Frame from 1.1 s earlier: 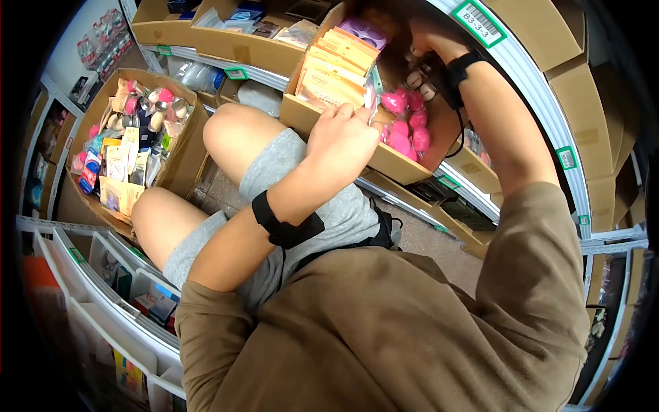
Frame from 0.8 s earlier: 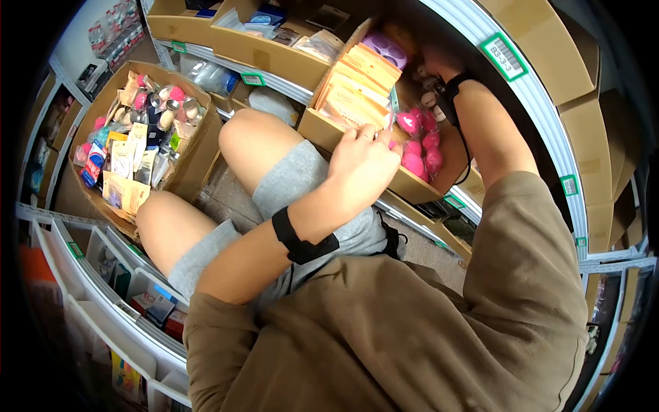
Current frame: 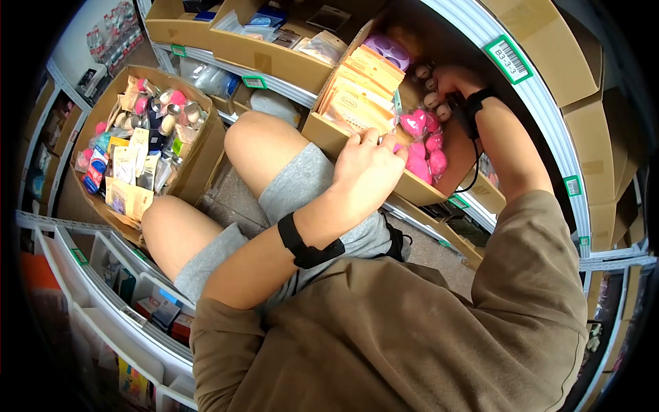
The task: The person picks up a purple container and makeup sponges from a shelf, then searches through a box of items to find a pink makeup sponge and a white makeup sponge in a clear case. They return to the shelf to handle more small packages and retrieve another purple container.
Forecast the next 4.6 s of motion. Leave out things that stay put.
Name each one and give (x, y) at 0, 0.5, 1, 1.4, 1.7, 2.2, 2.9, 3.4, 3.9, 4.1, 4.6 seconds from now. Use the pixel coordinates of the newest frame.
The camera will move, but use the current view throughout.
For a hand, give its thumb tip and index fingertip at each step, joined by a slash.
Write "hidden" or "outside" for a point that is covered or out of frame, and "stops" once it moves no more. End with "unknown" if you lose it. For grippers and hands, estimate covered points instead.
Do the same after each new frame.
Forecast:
right hand: (439, 97)/(438, 86) (412, 62)/(413, 59) (417, 53)/(416, 35) (412, 61)/(416, 37) (411, 58)/(416, 37) (421, 68)/(421, 59) (435, 82)/(429, 69) (445, 114)/(439, 103) (438, 90)/(419, 80) (433, 79)/(421, 70) (420, 68)/(426, 66)

